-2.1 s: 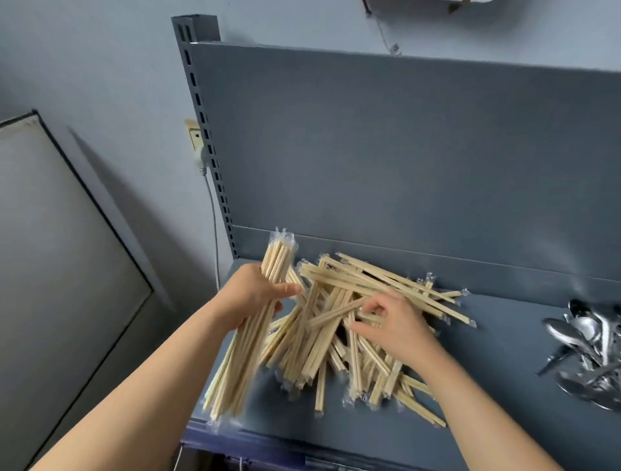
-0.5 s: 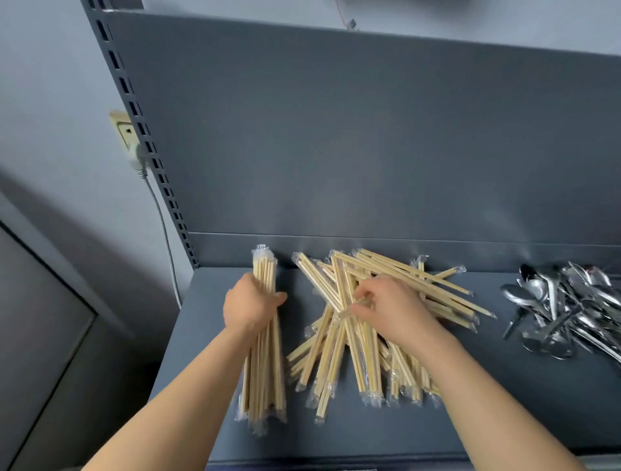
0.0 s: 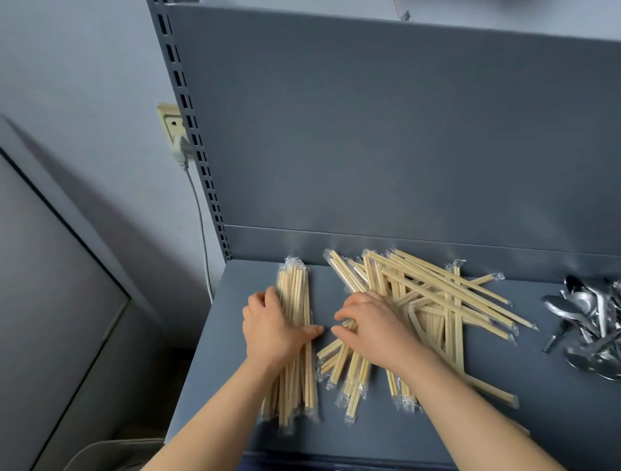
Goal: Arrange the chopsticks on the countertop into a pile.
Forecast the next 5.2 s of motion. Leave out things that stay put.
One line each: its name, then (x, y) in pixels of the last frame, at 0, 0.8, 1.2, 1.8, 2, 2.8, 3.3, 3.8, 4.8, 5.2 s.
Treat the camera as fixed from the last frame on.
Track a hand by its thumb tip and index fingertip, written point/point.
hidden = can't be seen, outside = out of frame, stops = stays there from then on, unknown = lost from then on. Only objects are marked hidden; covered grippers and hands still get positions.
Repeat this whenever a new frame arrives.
bundle of wrapped chopsticks: hidden (383, 336) (389, 335) (391, 345) (387, 341) (384, 289) (524, 242) (563, 271) (564, 306) (564, 301)
small bunch of wrapped chopsticks: (454, 291) (476, 285) (513, 274) (591, 305) outside outside outside outside hidden hidden
left hand: (322, 320)/(273, 287) (389, 295)/(358, 280) (402, 305)/(363, 283) (396, 310)/(389, 313) (398, 306)/(396, 314) (407, 264)/(395, 272) (543, 246)/(534, 249) (577, 284)/(580, 274) (616, 278)/(604, 278) (620, 266)/(613, 258)
right hand: (331, 321)/(330, 310) (442, 307)/(450, 271) (454, 288)/(452, 290) (464, 308)/(450, 302) (465, 307)/(456, 304) (493, 300)/(483, 290) (535, 293)/(533, 269) (553, 312)/(558, 286) (554, 297)/(541, 289) (534, 321)/(521, 297)

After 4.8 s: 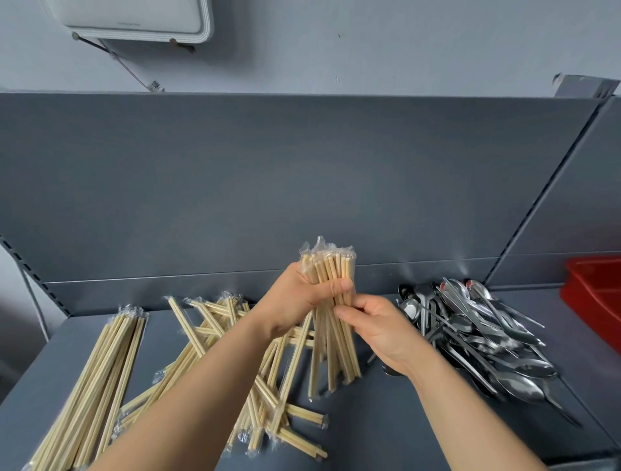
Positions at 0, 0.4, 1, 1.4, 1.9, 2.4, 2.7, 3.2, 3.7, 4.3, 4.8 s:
bundle of wrapped chopsticks: (329, 316) (329, 311) (316, 304) (250, 279) (66, 353) (91, 397) hidden hidden hidden hidden hidden
bundle of wrapped chopsticks: hidden hidden hidden hidden hidden hidden hidden hidden (186, 351) (186, 351) (223, 356)
pile of wrapped chopsticks: hidden hidden hidden hidden hidden hidden (72, 406) (79, 403) (77, 402) (80, 392) (80, 392)
left hand: (351, 284)/(350, 285) (351, 273)/(350, 266) (332, 260)/(333, 267) (258, 254)/(255, 245) (80, 307)/(79, 320) (85, 360)/(72, 347) (66, 367)/(60, 345) (98, 371)/(77, 340) (82, 352)/(68, 338) (104, 324)/(106, 309) (226, 343)/(193, 339)
right hand: (332, 309)/(321, 302) (316, 334)/(313, 312) (304, 332)/(299, 314) (241, 307)/(233, 300) (84, 341)/(99, 354) (102, 381)/(135, 346) (95, 378)/(131, 335) (101, 380)/(129, 330) (110, 364)/(137, 328) (151, 337)/(167, 314) (273, 341)/(290, 334)

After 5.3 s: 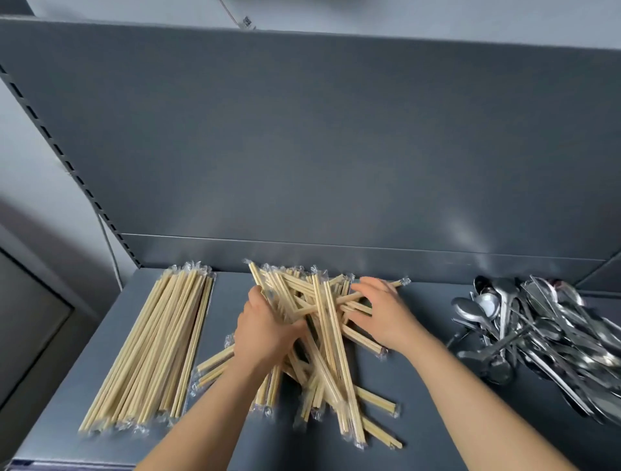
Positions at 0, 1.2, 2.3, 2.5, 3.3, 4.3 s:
bundle of wrapped chopsticks: (315, 345) (333, 344) (431, 270) (412, 292) (422, 304) (294, 266)
left hand: (303, 320)/(268, 296) (327, 307)/(321, 313) (440, 268)/(434, 264) (420, 272)/(412, 263) (425, 278)/(419, 282) (283, 203)/(293, 227)
right hand: (349, 313)/(350, 288) (333, 332)/(324, 334) (417, 287)/(414, 291) (406, 294)/(403, 292) (441, 203)/(428, 174) (313, 281)/(305, 298)

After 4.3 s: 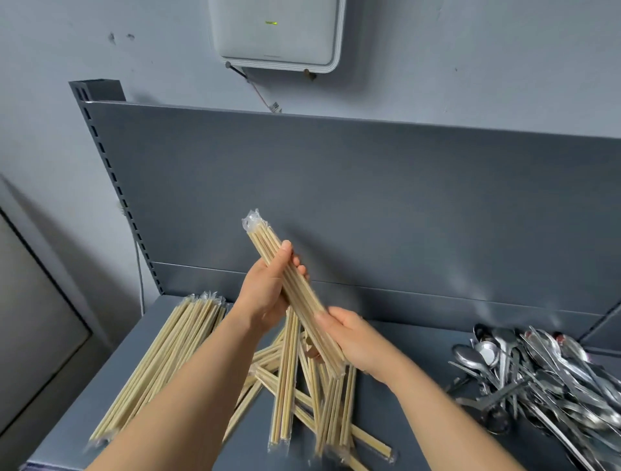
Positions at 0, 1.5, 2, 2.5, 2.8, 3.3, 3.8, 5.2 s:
bundle of wrapped chopsticks: (296, 291) (210, 373) hidden hidden hidden hidden hidden hidden
bundle of wrapped chopsticks: (315, 393) (315, 393) (315, 393) (338, 388) (332, 385) (332, 392) (341, 404) (353, 328)
left hand: (292, 241)/(299, 261) (233, 337)/(213, 311) (267, 332)/(257, 321) (292, 361)/(282, 356) (278, 347)/(275, 355) (283, 385)/(272, 396) (316, 373)/(296, 372) (352, 319)/(355, 311)
right hand: (314, 311)/(306, 327) (245, 370)/(240, 380) (328, 342)/(336, 333) (339, 381)/(349, 385) (316, 376)/(343, 377) (325, 384)/(336, 383) (331, 394)/(361, 388) (346, 342)/(345, 335)

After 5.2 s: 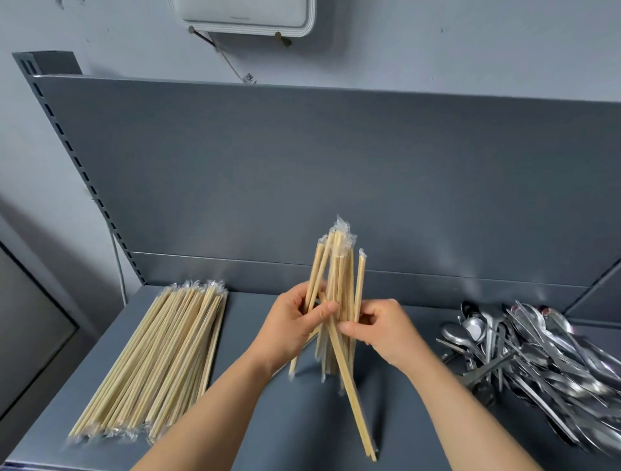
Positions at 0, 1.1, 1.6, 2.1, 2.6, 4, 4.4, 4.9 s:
bundle of wrapped chopsticks: (337, 311) (339, 303) (339, 306) (334, 306) (339, 315) (351, 318) (290, 301) (222, 346)
left hand: (337, 302)/(340, 294) (336, 284)/(345, 290) (334, 273)/(346, 284) (336, 279)/(345, 288) (341, 292)/(350, 290) (380, 326)/(367, 306) (310, 280)/(304, 283) (239, 317)/(232, 309)
right hand: (333, 326)/(331, 319) (332, 319)/(340, 317) (331, 309)/(344, 313) (338, 303)/(340, 291) (344, 299)/(344, 293) (350, 244)/(341, 251) (327, 268)/(317, 259) (297, 351)/(280, 327)

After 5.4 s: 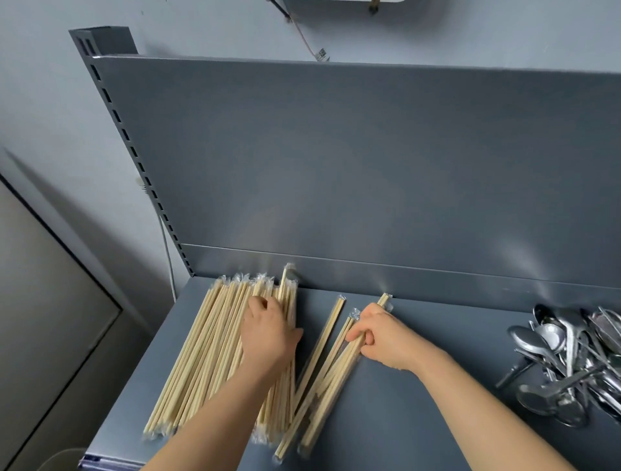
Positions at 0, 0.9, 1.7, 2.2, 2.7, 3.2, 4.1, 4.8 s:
pile of wrapped chopsticks: (215, 352) (215, 352) (245, 358) (272, 363) (314, 368) (325, 371) (314, 375) (311, 386)
left hand: (300, 326)/(275, 306) (328, 345)/(329, 353) (276, 322)/(257, 289) (296, 344)/(238, 305) (341, 397)/(332, 301) (315, 420)/(362, 322) (320, 362)/(307, 307) (314, 333)/(301, 294)
right hand: (367, 343)/(347, 340) (344, 352)/(350, 332) (340, 332)/(342, 345) (312, 355)/(325, 367) (348, 389)/(368, 381) (365, 349)/(382, 320) (342, 354)/(373, 319) (328, 333)/(349, 300)

